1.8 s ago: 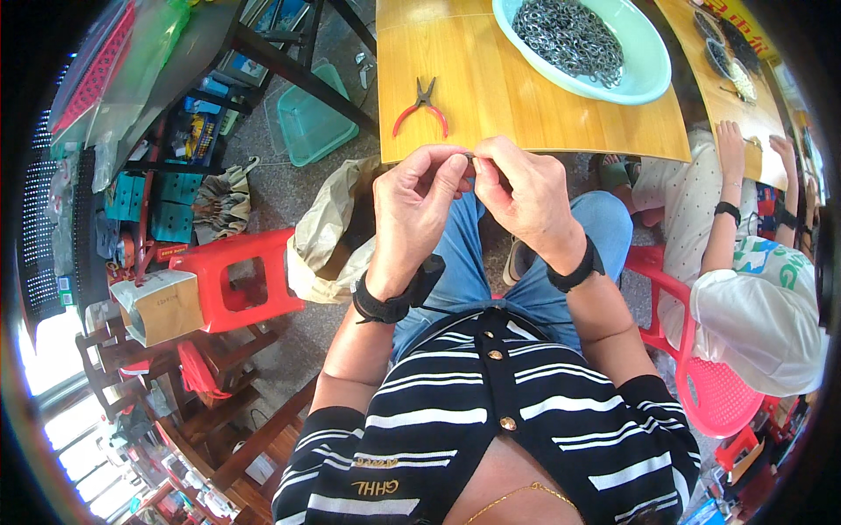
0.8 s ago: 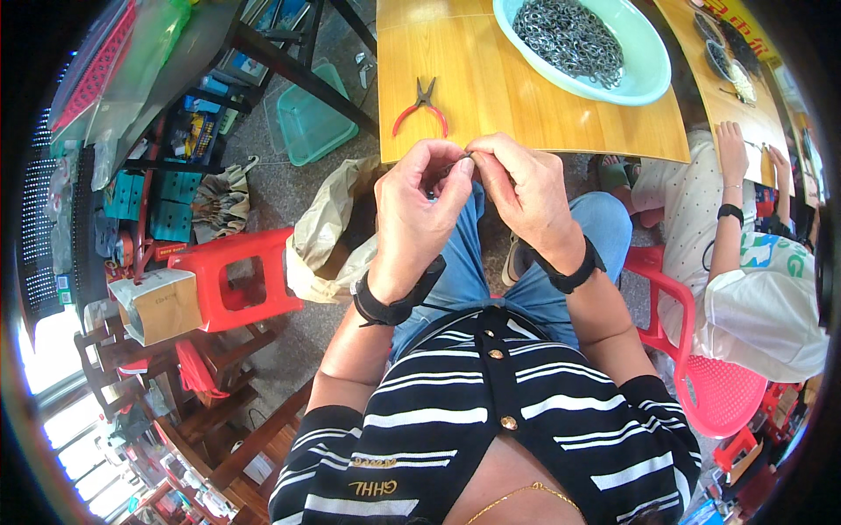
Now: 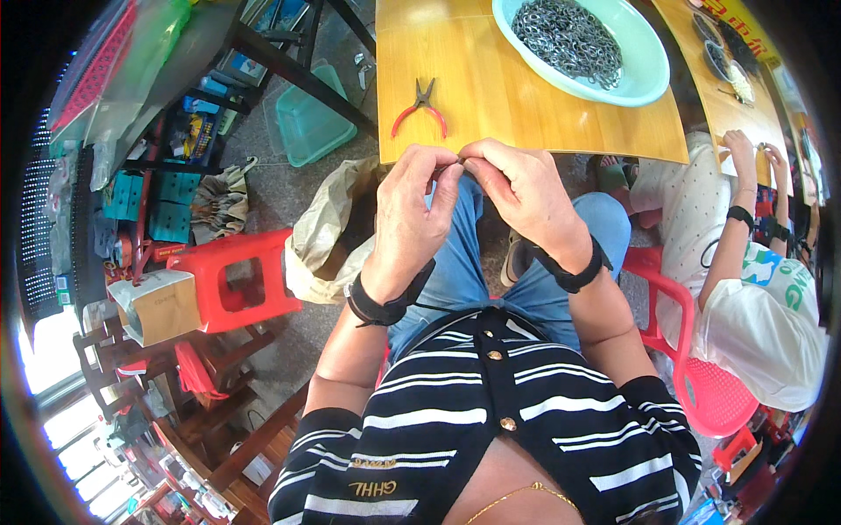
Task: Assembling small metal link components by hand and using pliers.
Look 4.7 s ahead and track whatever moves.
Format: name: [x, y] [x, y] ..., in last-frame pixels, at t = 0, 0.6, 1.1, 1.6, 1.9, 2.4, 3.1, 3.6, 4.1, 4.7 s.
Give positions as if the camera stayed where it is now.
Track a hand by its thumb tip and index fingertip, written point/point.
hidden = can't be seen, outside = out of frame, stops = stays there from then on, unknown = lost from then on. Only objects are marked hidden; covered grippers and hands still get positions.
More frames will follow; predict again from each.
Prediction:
short dark metal chain: [461, 160] [475, 195] [478, 216] [502, 188] [515, 172] [518, 172] [501, 152] [486, 136] [468, 130] [409, 155]
left hand: [455, 169]/[451, 161] [459, 196]/[457, 188] [468, 220]/[468, 214] [367, 177]/[371, 185] [403, 178]/[416, 189] [427, 171]/[441, 180] [487, 173]/[493, 179] [459, 155]/[465, 155] [434, 142]/[439, 146] [389, 154]/[396, 158]
right hand: [473, 168]/[474, 162] [488, 210]/[494, 197] [484, 221]/[489, 224] [526, 186]/[519, 206] [525, 157]/[493, 157] [525, 179]/[496, 138] [517, 131]/[506, 116] [516, 114]/[510, 105] [505, 118]/[501, 111] [424, 133]/[413, 112]

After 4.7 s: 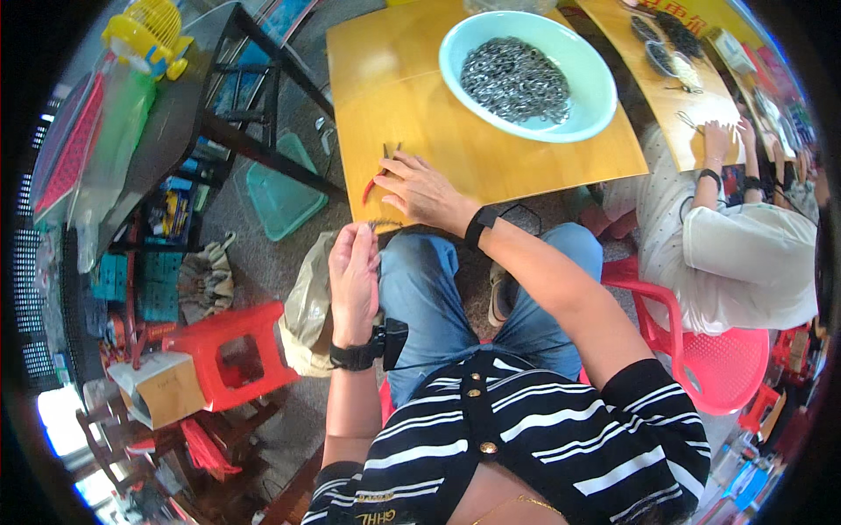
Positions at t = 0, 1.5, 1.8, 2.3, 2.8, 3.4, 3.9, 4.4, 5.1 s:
short dark metal chain: [384, 224] [412, 187] [421, 187] [427, 198] [428, 223] [459, 229] [462, 233] [456, 226] [453, 228]
red-handled pliers: [389, 168] [420, 134] stops
left hand: [364, 226]/[372, 229] [403, 188]/[411, 190] [403, 188]/[412, 192] [407, 202]/[416, 207] [424, 230]/[431, 231] [452, 250]/[454, 248] [446, 245]/[448, 243] [434, 238]/[439, 235] [429, 237]/[434, 232]
right hand: [394, 197]/[381, 178] [511, 87]/[512, 82] [527, 51]/[534, 46] [478, 189]/[455, 210] [488, 192]/[477, 224] [465, 205]/[450, 214] [471, 222]/[456, 226] [478, 211]/[462, 218] [472, 221]/[458, 226]

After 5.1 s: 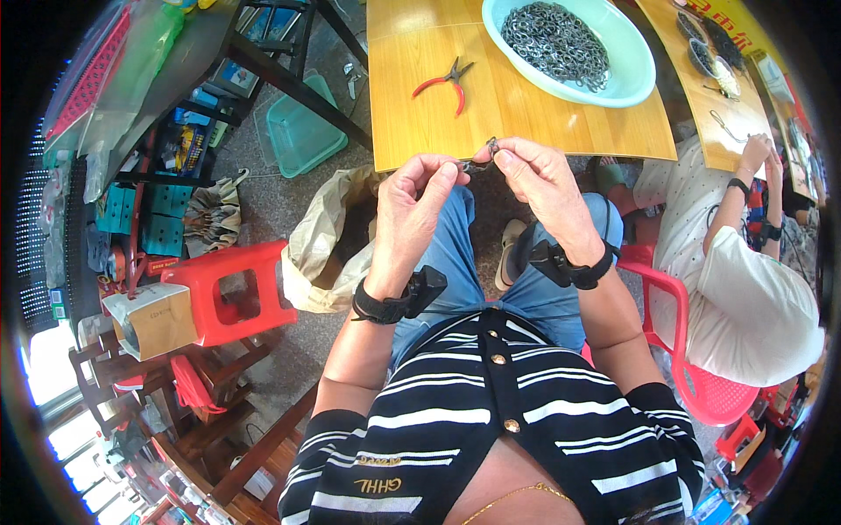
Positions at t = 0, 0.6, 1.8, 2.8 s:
short dark metal chain: [478, 164] [479, 160] [469, 160] [468, 149]
small metal link: [491, 144] [482, 159] [472, 156] [471, 148]
left hand: [453, 168]/[458, 166] [467, 165]/[469, 152] [463, 158]/[468, 158] [465, 157]/[462, 154]
right hand: [499, 159]/[484, 164] [489, 167]/[484, 159] [484, 158]/[481, 154] [480, 154]/[480, 150]

